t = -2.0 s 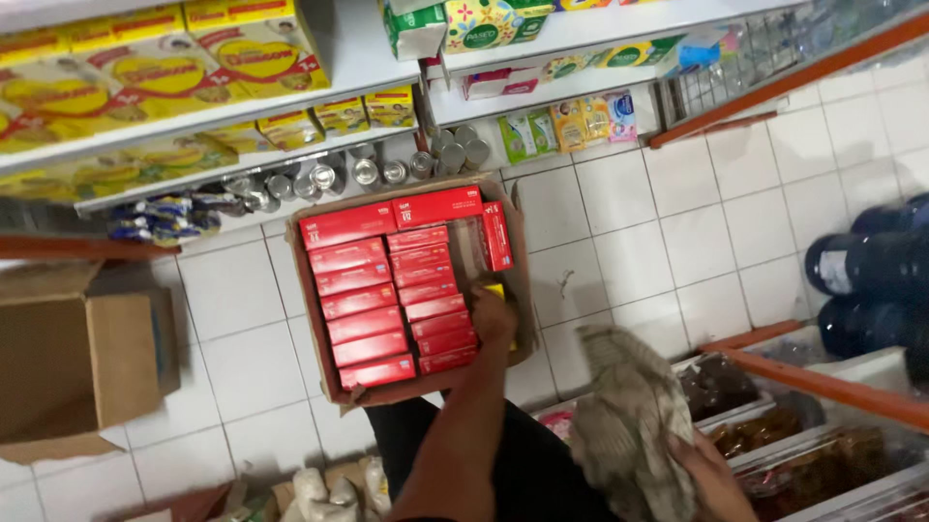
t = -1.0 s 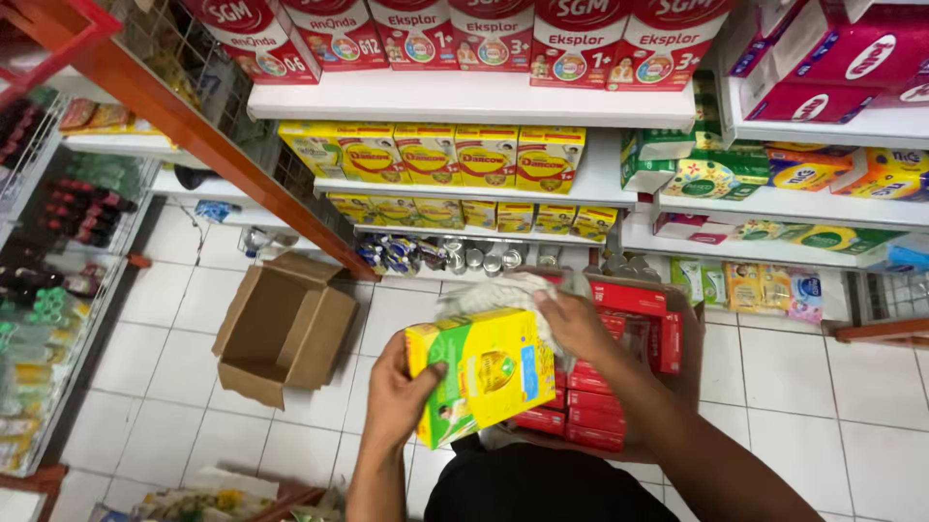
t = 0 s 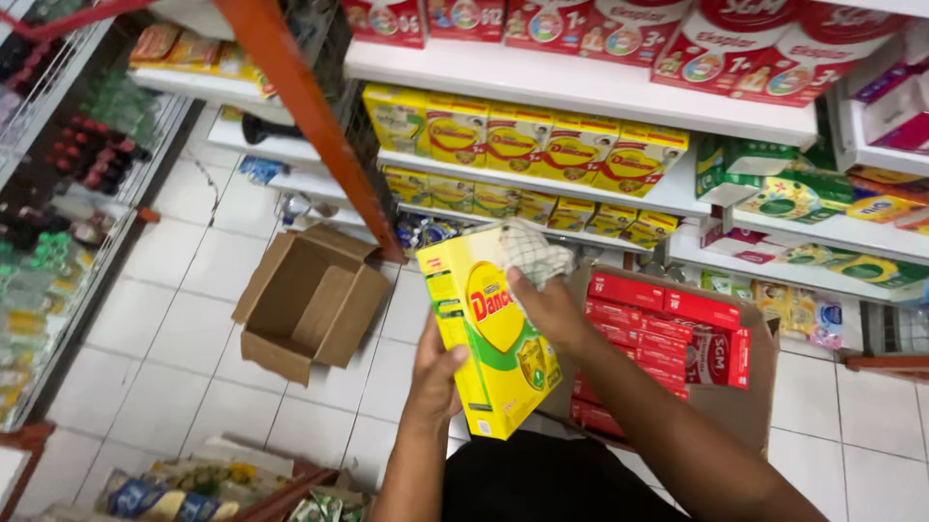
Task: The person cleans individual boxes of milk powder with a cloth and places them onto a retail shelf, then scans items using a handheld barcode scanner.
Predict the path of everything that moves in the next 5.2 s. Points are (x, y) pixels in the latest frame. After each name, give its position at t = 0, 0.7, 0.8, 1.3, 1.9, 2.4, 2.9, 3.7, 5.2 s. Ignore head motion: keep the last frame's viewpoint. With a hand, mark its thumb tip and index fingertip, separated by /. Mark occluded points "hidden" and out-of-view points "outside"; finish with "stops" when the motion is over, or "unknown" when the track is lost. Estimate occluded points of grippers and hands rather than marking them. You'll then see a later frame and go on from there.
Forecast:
yellow Dancow milk powder box: (491, 331) (504, 340) (506, 354) (521, 371) (492, 324) (602, 338) (714, 292) (695, 193) (673, 202)
checked cleaning cloth: (534, 254) (573, 292) (570, 267) (604, 351) (542, 390) (642, 421) stops
left hand: (465, 348)/(462, 290) (489, 333)/(474, 298) (496, 354)/(475, 310) (490, 347)/(488, 320) (461, 319)/(485, 314) (583, 339)/(570, 316) (658, 354)/(635, 315) (616, 442)/(601, 410) (614, 454)/(598, 415)
right hand: (510, 268)/(502, 254) (544, 320)/(541, 294) (552, 315)/(547, 290) (584, 314)/(574, 329) (539, 402)/(538, 400) (714, 435)/(732, 430) (736, 319)/(749, 286) (699, 205)/(707, 180) (679, 204)/(690, 189)

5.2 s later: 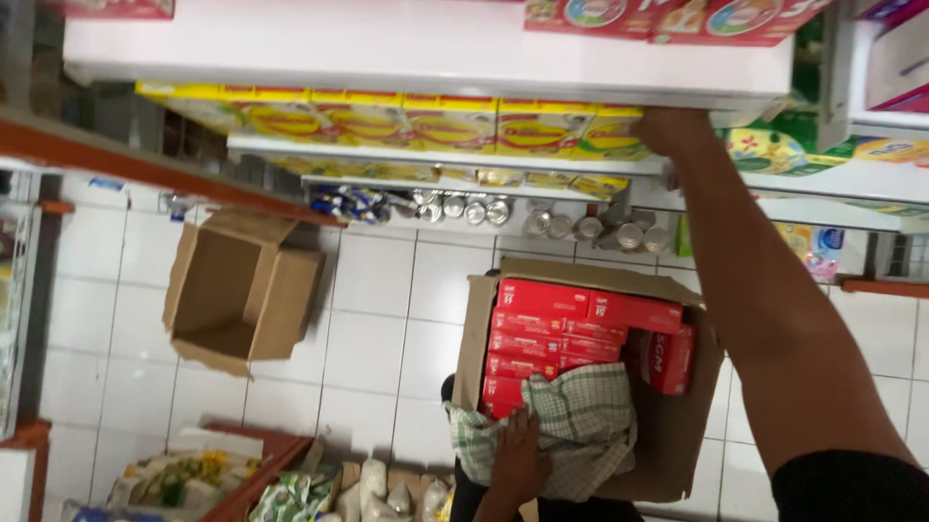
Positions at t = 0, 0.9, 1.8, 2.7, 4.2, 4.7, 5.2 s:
yellow Dancow milk powder box: (610, 132) (680, 123) stops
checked cleaning cloth: (566, 428) (567, 442) outside outside (813, 488) (574, 503) (586, 480)
red SGM Eksplor milk powder box: (668, 358) (668, 358) (668, 358) (689, 330) (632, 521) (521, 506) outside
left hand: (548, 460)/(533, 414) (524, 422)/(523, 418) (477, 411)/(478, 404) (714, 356)/(686, 352) outside (560, 503)/(537, 430) outside
right hand: (621, 129)/(638, 100) (578, 434)/(585, 420) outside outside (845, 495)/(774, 437) (574, 509)/(578, 443) (587, 455)/(563, 427)

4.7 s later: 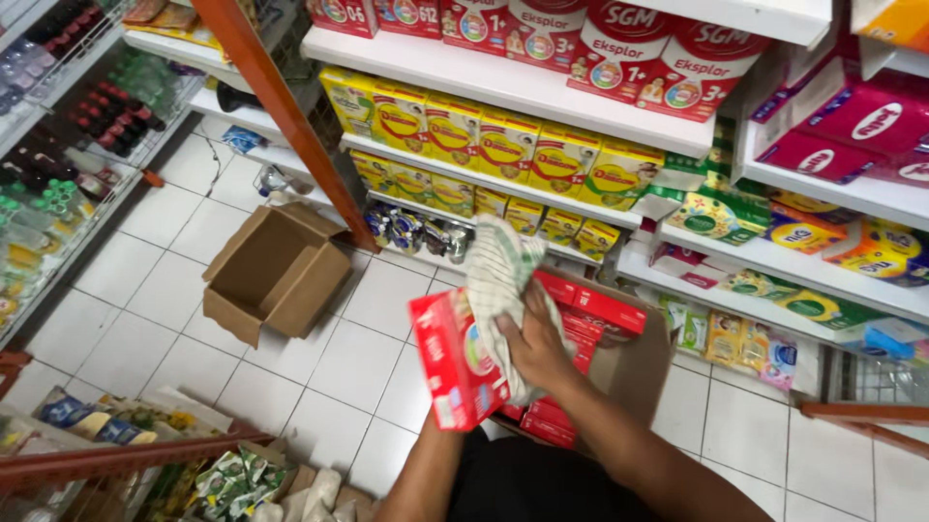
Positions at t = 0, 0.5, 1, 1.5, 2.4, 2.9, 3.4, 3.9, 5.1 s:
checked cleaning cloth: (504, 297) (510, 336) (555, 348) (563, 384) (530, 308) (535, 330) (530, 306) (530, 378) (619, 379)
red SGM Eksplor milk powder box: (462, 358) (449, 367) (517, 386) (506, 389) (475, 365) (482, 398) (476, 393) (464, 344) (571, 367)
left hand: (492, 330)/(485, 316) (387, 385)/(413, 345) (516, 381)/(524, 351) (453, 403)/(479, 365) (446, 403)/(466, 339) (436, 448)/(481, 376) (444, 437)/(475, 366) (438, 359)/(448, 334) (576, 353)/(567, 343)
right hand: (501, 318)/(512, 281) (515, 324)/(502, 317) (562, 352)/(546, 356) (576, 323)/(550, 325) (527, 282)/(514, 279) (504, 317)/(515, 325) (503, 278)/(489, 284) (518, 351)/(493, 360) (603, 373)/(600, 352)

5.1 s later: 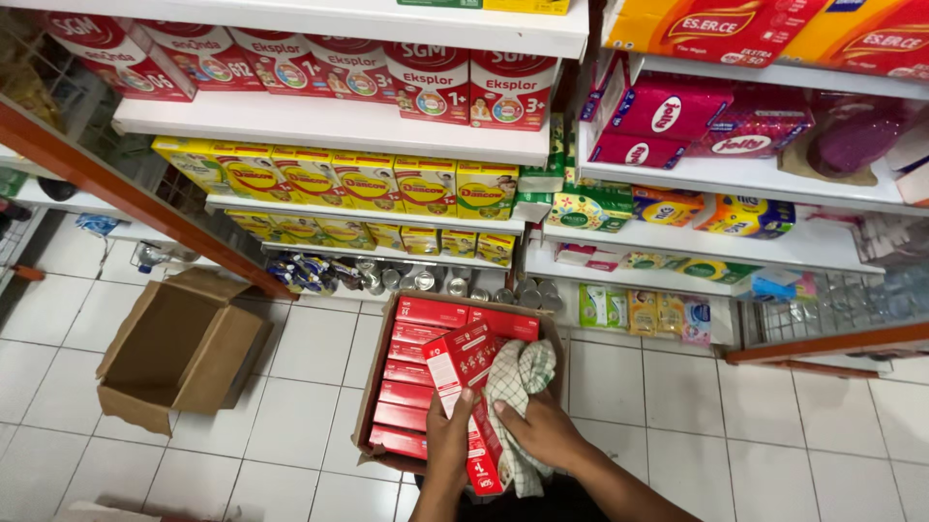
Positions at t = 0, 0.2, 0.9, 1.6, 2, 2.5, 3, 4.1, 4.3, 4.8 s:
checked cleaning cloth: (520, 406) (524, 412) (519, 448) (429, 403) (492, 398) (558, 413) (545, 390) (636, 414) stops
red SGM Eksplor milk powder box: (470, 403) (469, 407) (462, 412) (400, 444) (457, 446) (536, 478) outside (720, 498) (774, 462) (667, 447)
left hand: (469, 390)/(467, 377) (463, 392)/(461, 378) (461, 398)/(457, 380) (387, 437)/(392, 405) (455, 437)/(441, 401) (541, 455)/(519, 439) outside outside/(745, 510) outside outside
right hand: (500, 405)/(501, 380) (502, 408)/(521, 396) (479, 437)/(483, 422) (393, 432)/(412, 405) (454, 399)/(460, 380) (546, 460)/(533, 443) (547, 412)/(527, 387) (732, 462)/(688, 470) (787, 442)/(761, 462) (642, 408)/(614, 419)

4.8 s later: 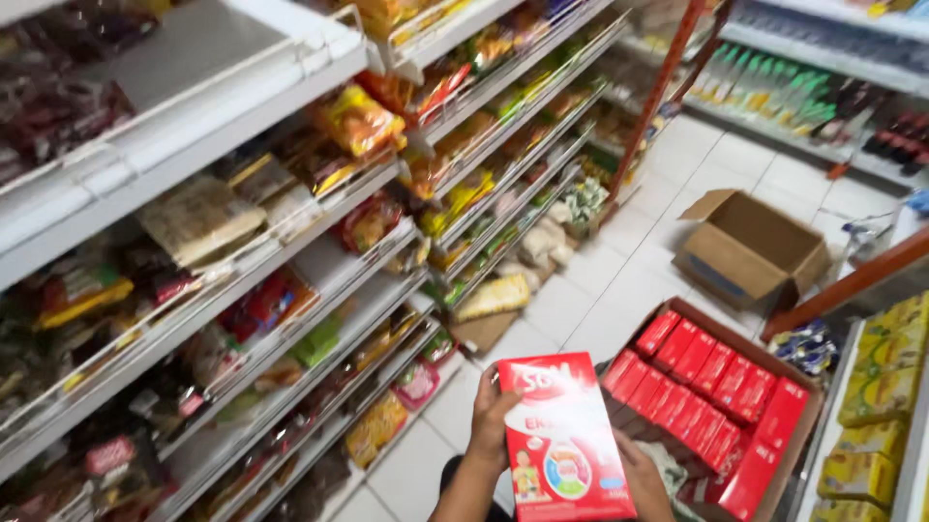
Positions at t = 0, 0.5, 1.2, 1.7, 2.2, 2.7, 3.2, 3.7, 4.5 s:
red SGM Eksplor milk powder box: (563, 438) (560, 397) (506, 438) (491, 481) (502, 474) (508, 410) (539, 375) (610, 355) (642, 161)
left hand: (520, 390)/(507, 359) (543, 360)/(533, 323) (501, 386)/(515, 374) (502, 424)/(513, 415) (504, 432)/(523, 420) (505, 368)/(515, 354) (544, 340)/(546, 323) (620, 334)/(613, 325) (640, 125)/(644, 113)
right hand: (594, 450)/(587, 425) (623, 400)/(589, 381) (509, 460)/(530, 467) (490, 506)/(515, 513) (501, 501)/(527, 500) (517, 429)/(533, 421) (543, 385)/(564, 372) (612, 350)/(629, 353) (660, 174)/(658, 182)

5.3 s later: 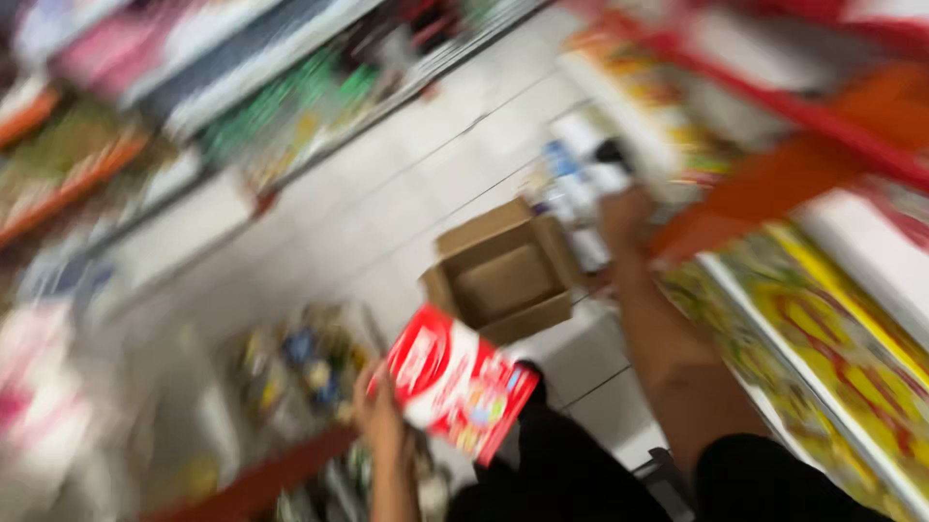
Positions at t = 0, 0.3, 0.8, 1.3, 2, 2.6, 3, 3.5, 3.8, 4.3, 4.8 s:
red SGM Eksplor milk powder box: (453, 383) (441, 324) (404, 278) (491, 286) (709, 484) outside (743, 459) (703, 437) (681, 431) (683, 499) outside
black handheld barcode scanner: (613, 155) (674, 186) (578, 323) (598, 458) outside outside outside outside outside outside outside
left hand: (381, 374)/(377, 365) (365, 323)/(366, 311) (331, 231)/(364, 217) (503, 174)/(550, 193) (714, 365)/(721, 365) (757, 442)/(804, 439) (674, 348)/(747, 381) (663, 345)/(718, 382) (648, 342)/(705, 372) (632, 394)/(696, 407) outside
right hand: (590, 197)/(623, 183) (646, 209)/(673, 199) (568, 354)/(577, 344) (570, 514)/(602, 462) outside outside outside outside outside outside outside

